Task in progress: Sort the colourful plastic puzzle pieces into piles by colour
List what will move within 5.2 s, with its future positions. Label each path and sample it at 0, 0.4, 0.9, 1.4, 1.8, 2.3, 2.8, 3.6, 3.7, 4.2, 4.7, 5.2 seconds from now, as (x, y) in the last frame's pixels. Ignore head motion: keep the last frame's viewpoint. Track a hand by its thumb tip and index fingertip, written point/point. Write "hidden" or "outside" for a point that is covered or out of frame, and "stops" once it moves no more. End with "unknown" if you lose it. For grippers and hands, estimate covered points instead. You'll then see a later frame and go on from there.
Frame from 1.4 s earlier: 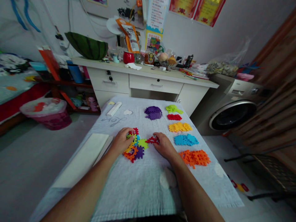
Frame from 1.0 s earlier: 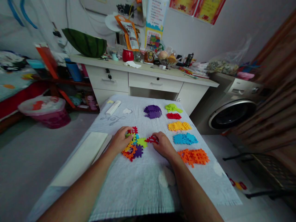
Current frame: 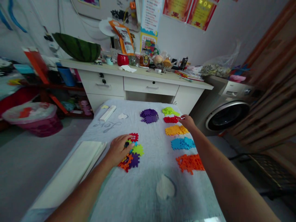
red square puzzle piece: (134, 137) (134, 137) (136, 139) (136, 138) (139, 134) (174, 117) (177, 119) hidden hidden hidden hidden hidden
solid purple puzzle piece: (135, 160) (135, 160) (135, 160) (135, 157) (139, 151) (142, 150) (142, 150) (142, 149) (142, 149) (150, 125) (146, 115) hidden
solid lime green puzzle piece: (138, 150) (138, 150) (137, 150) (137, 148) (139, 143) stops
orange frame puzzle piece: (125, 163) (125, 163) (126, 166) (128, 158) (129, 152) (130, 150) (130, 148) (128, 146) (128, 146) (129, 146) (129, 146) (129, 149)
yellow square puzzle piece: (125, 154) (126, 154) (127, 153) (128, 155) (128, 151) (129, 150) stops
left hand: (133, 144)/(133, 138) (135, 146)/(135, 138) (133, 162)/(134, 138) (131, 167)/(135, 139) (133, 156)/(134, 135) (134, 153)/(136, 140) (135, 151)/(135, 139) (133, 148)/(134, 138) (133, 148)/(133, 138) (134, 149)/(134, 139) (134, 149)/(134, 138) (136, 155)/(134, 137)
right hand: (180, 121)/(180, 119) (181, 121)/(181, 120) (168, 121)/(166, 120) (139, 142)/(136, 134) (143, 136)/(141, 133) (175, 119)/(177, 116) (179, 120)/(179, 119) (145, 154)/(140, 145) (145, 154)/(140, 146) (151, 119)/(150, 128) (144, 112)/(144, 115) (143, 127)/(141, 127)

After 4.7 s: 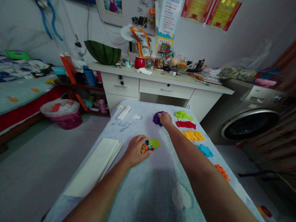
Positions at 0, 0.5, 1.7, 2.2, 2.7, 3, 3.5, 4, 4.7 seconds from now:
solid lime green puzzle piece: (155, 144) (155, 144) (168, 125) hidden hidden hidden hidden hidden hidden
lime green frame puzzle piece: hidden hidden (149, 143) (149, 142) (150, 141) (150, 141) (151, 142) (149, 143) (167, 135)
orange frame puzzle piece: (145, 148) (145, 150) (145, 147) (144, 147) (146, 147) (146, 147) (148, 146) (146, 148) (149, 143)
left hand: (149, 151)/(150, 140) (151, 157)/(149, 139) (147, 152)/(148, 139) (147, 151)/(148, 139) (148, 150)/(150, 139) (148, 150)/(150, 140) (147, 151)/(150, 135) (147, 154)/(148, 137) (149, 149)/(150, 137)
right hand: (159, 114)/(158, 118) (157, 129)/(156, 129) (170, 125)/(171, 123) unknown

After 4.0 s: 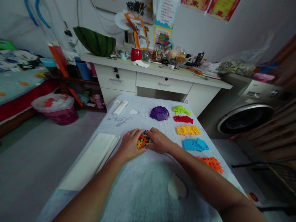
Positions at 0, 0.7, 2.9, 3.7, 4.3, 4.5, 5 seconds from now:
lime green frame puzzle piece: (146, 138) (164, 129) (188, 110) hidden hidden hidden hidden
orange frame puzzle piece: (143, 142) (146, 137) (149, 138) (151, 141) (160, 144) (160, 144) (176, 144)
right hand: (148, 147)/(146, 136) (166, 135)/(167, 129) (189, 111)/(189, 107) (152, 145)/(148, 134) (163, 140)/(161, 142) (157, 146)/(161, 136) (176, 148)/(172, 136)

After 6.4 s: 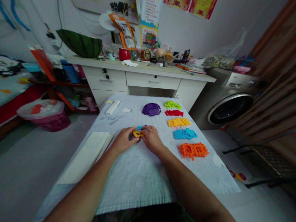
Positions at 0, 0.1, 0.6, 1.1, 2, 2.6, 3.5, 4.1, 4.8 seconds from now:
yellow square puzzle piece: (138, 133) (139, 132) (151, 135) (159, 128) (175, 122) hidden hidden hidden hidden
purple frame puzzle piece: (145, 129) (145, 129) (145, 129) (145, 129) (145, 129) (146, 129) (153, 110) hidden hidden
light blue puzzle piece: (140, 128) (140, 128) (140, 128) (140, 128) (140, 128) (140, 128) (140, 128) (140, 128) (170, 130)
left hand: (138, 138)/(138, 129) (139, 138)/(138, 129) (137, 137)/(137, 130) (136, 139)/(138, 131) (136, 138)/(137, 131) (136, 139)/(137, 131) (136, 139)/(138, 134) (132, 136)/(135, 130) (134, 137)/(135, 131)
right hand: (142, 136)/(139, 134) (144, 133)/(141, 132) (151, 135)/(151, 127) (162, 132)/(157, 123) (175, 121)/(171, 115) (147, 135)/(144, 126) (151, 111)/(155, 107) (143, 132)/(141, 125) (171, 135)/(169, 127)

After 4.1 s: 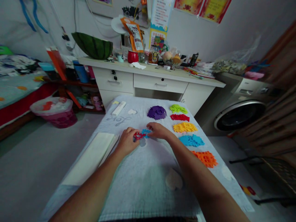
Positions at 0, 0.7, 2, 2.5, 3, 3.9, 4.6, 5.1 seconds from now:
light blue puzzle piece: (146, 132) (177, 137) hidden hidden hidden hidden hidden hidden
red frame puzzle piece: (139, 136) (141, 136) (141, 137) (175, 116) (181, 115) hidden hidden hidden
left hand: (137, 140)/(140, 133) (139, 141)/(141, 135) (144, 139)/(143, 133) (141, 139)/(141, 129) stops
right hand: (148, 135)/(147, 128) (178, 141)/(176, 133) (147, 139)/(144, 137) (177, 117)/(176, 115) (182, 115)/(181, 113) (153, 142)/(153, 137) stops

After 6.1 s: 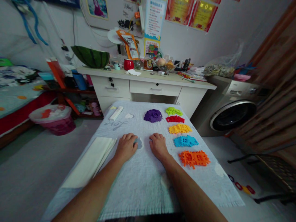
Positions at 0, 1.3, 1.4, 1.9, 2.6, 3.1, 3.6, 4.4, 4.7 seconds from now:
white remote control: (117, 113) (117, 112) (117, 112) (123, 122) (130, 122) (136, 123) (139, 123) (124, 116) (115, 112)
left hand: (137, 143)/(139, 139) (117, 119)/(117, 114) (116, 119)/(116, 114) (126, 125)/(124, 117) (130, 120)/(132, 121) (137, 122)/(137, 125) (140, 123)/(141, 125) (124, 118)/(126, 116) (117, 115)/(113, 111)

